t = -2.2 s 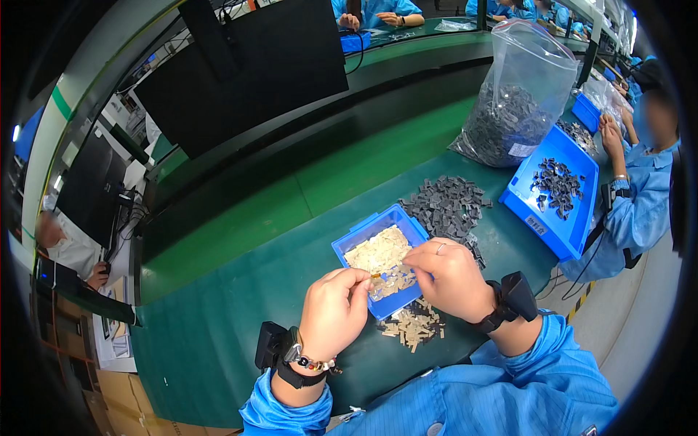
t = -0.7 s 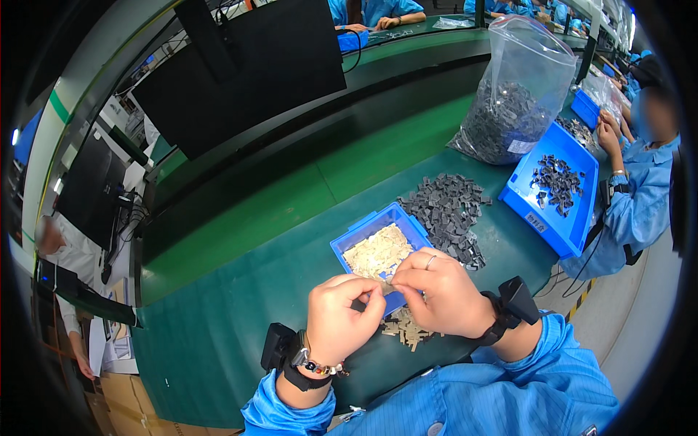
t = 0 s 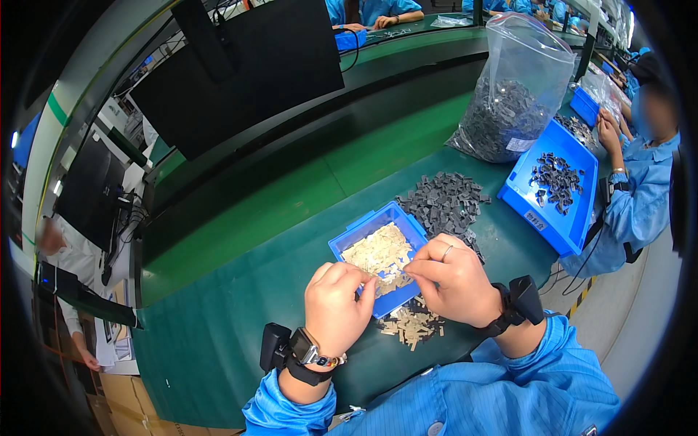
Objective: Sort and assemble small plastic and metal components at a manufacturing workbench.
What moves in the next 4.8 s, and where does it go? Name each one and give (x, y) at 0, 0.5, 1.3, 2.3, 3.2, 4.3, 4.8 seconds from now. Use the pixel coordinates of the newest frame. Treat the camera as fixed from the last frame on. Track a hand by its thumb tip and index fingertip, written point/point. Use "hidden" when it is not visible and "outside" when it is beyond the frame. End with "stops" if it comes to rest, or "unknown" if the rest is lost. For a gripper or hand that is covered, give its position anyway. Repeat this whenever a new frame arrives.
small black and gold adhesive strip: (405, 271) (389, 284) (398, 284) (389, 273) (409, 284) stops
small dark gray plastic piece: hidden hidden hidden (469, 202) (410, 296) (405, 288) (404, 288)
left hand: (367, 282)/(367, 279) (377, 282)/(377, 286) (390, 300)/(393, 291) (377, 287)/(383, 276) (414, 311)/(403, 288) (387, 297)/(395, 290) (386, 297)/(393, 289)
right hand: (419, 276)/(410, 273) (415, 283)/(405, 278) (403, 291)/(402, 289) (473, 215)/(468, 197) (414, 298)/(425, 294) unknown

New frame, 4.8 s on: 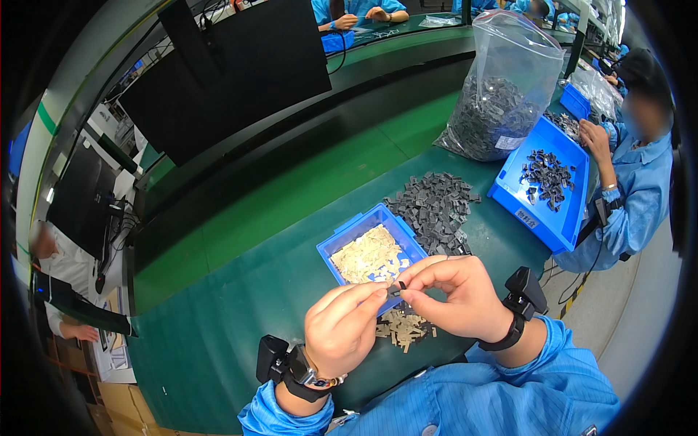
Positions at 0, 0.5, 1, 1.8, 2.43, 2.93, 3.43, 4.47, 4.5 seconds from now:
small black and gold adhesive strip: (401, 284) (402, 284) (399, 306) hidden hidden hidden hidden hidden hidden
small dark gray plastic piece: (394, 290) (395, 292) (401, 311) hidden hidden hidden hidden hidden hidden
small black and gold adhesive strip: hidden hidden hidden hidden hidden (428, 288) (400, 309) (374, 286) (374, 286)
left hand: (376, 300)/(382, 292) (377, 301)/(385, 294) (384, 308)/(390, 305) (366, 297)/(365, 290) (359, 288)/(362, 280) (362, 289)/(367, 283) (389, 313)/(399, 316) (372, 296)/(375, 294) (372, 296)/(374, 293)
right hand: (405, 299)/(403, 296) (405, 299)/(404, 294) (411, 316)/(413, 307) (532, 194)/(535, 176) (429, 307)/(425, 296) (439, 300)/(431, 293) (426, 317)/(410, 308) (385, 292)/(379, 290) (384, 291)/(378, 291)

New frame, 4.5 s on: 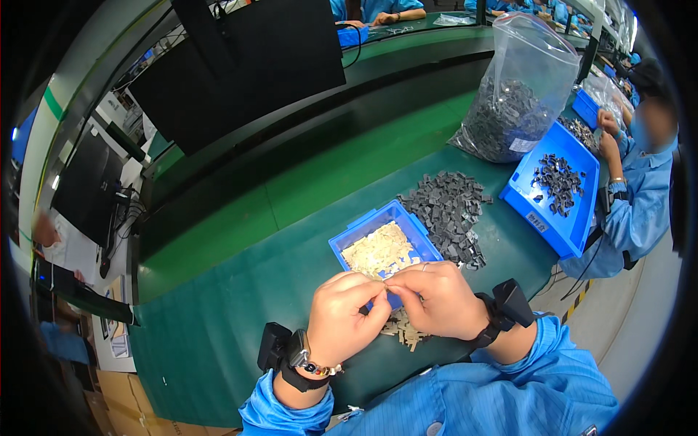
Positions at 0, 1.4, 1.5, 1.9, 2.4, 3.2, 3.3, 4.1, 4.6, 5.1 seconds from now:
small black and gold adhesive strip: (385, 283) (384, 279) (384, 280) (384, 282) (384, 285) (398, 266) (398, 266) (396, 292) (400, 287) (389, 275)
left hand: (383, 293)/(385, 291) (377, 282)/(375, 275) (382, 284)/(381, 276) (371, 283)/(375, 279) (376, 287)/(378, 286) (376, 281)/(379, 275) (374, 280)/(378, 274) (388, 299)/(395, 297) (391, 301)/(398, 291) (383, 289)/(384, 275)
right hand: (395, 289)/(389, 288) (392, 281)/(386, 280) (392, 282)/(386, 280) (395, 283)/(387, 281) (395, 287)/(390, 284) (406, 268)/(400, 268) (407, 268)/(401, 268) (417, 300)/(407, 292) (412, 295)/(410, 287) (483, 250)/(481, 229)

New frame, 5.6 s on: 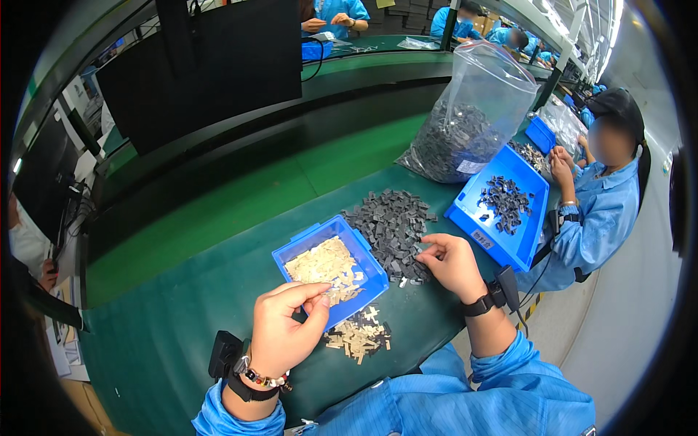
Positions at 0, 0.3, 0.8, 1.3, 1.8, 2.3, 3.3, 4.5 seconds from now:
small black and gold adhesive strip: (334, 287) (353, 292) (343, 294) (354, 295) (352, 297) (353, 298) (348, 316) hidden
small dark gray plastic piece: (421, 250) (412, 259) (347, 300) (347, 303) (345, 303) (344, 307) (351, 319) hidden
left hand: (324, 300)/(327, 286) (338, 308)/(342, 297) (340, 311)/(338, 300) (325, 308)/(334, 302) (323, 308)/(334, 304) (325, 309)/(333, 306) (335, 316)/(339, 314) (326, 305)/(327, 302)
right hand: (422, 258)/(421, 242) (415, 257)/(414, 235) (356, 306)/(353, 270) (357, 305)/(352, 304) (355, 310)/(351, 306) (358, 309)/(354, 308) (356, 323)/(351, 310) (386, 321)/(379, 315)

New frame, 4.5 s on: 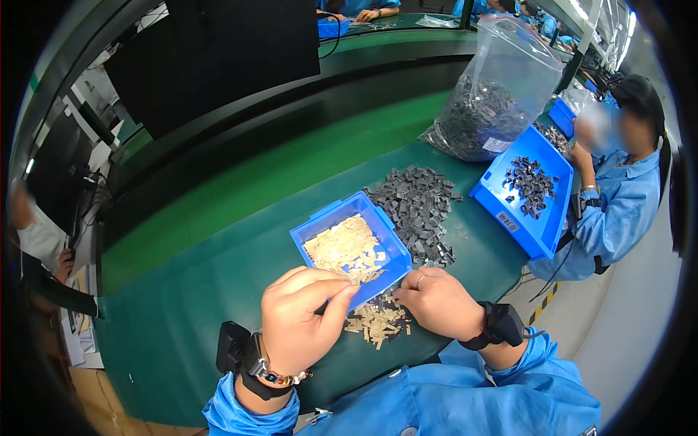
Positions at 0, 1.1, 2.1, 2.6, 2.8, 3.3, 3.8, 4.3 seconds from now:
small black and gold adhesive strip: (394, 296) (351, 274) (352, 281) (345, 271) (350, 274) (351, 274) (351, 277) (364, 274)
left hand: (345, 286)/(346, 284) (350, 284)/(352, 285) (350, 289)/(353, 286) (339, 277)/(341, 278) (343, 280)/(345, 282) (344, 281)/(345, 275) (344, 283)/(347, 276) (325, 271)/(328, 267)
right hand: (406, 304)/(399, 298) (369, 289)/(359, 279) (366, 287)/(359, 280) (370, 264)/(360, 256) (359, 281)/(351, 273) (356, 283)/(351, 280) (358, 284)/(354, 282) (373, 281)/(369, 277)

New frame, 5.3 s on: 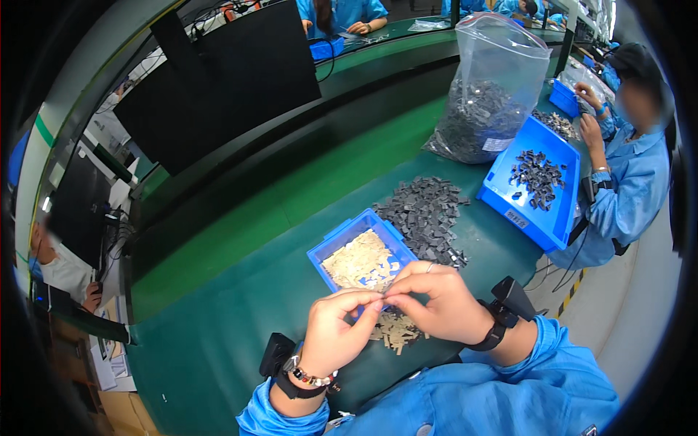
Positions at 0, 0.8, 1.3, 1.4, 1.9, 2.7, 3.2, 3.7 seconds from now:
small black and gold adhesive strip: (384, 296) (386, 286) (389, 286) (405, 289) (398, 291) (393, 292) (400, 290) (397, 304)
small dark gray plastic piece: hidden (457, 252) (449, 229) (423, 258) (410, 286) (395, 298) (395, 299) (392, 309)
left hand: (380, 307)/(381, 296) (376, 303)/(378, 290) (386, 307)/(390, 294) (404, 314)/(400, 294) (391, 308)/(388, 292) (388, 307)/(388, 291) (390, 307)/(390, 292) (391, 319)/(392, 296)
right hand: (393, 302)/(389, 294) (463, 261)/(457, 247) (447, 271)/(444, 234) (425, 292)/(423, 249) (408, 298)/(408, 286) (401, 301)/(400, 301) (400, 300)/(403, 302) (406, 309)/(407, 299)

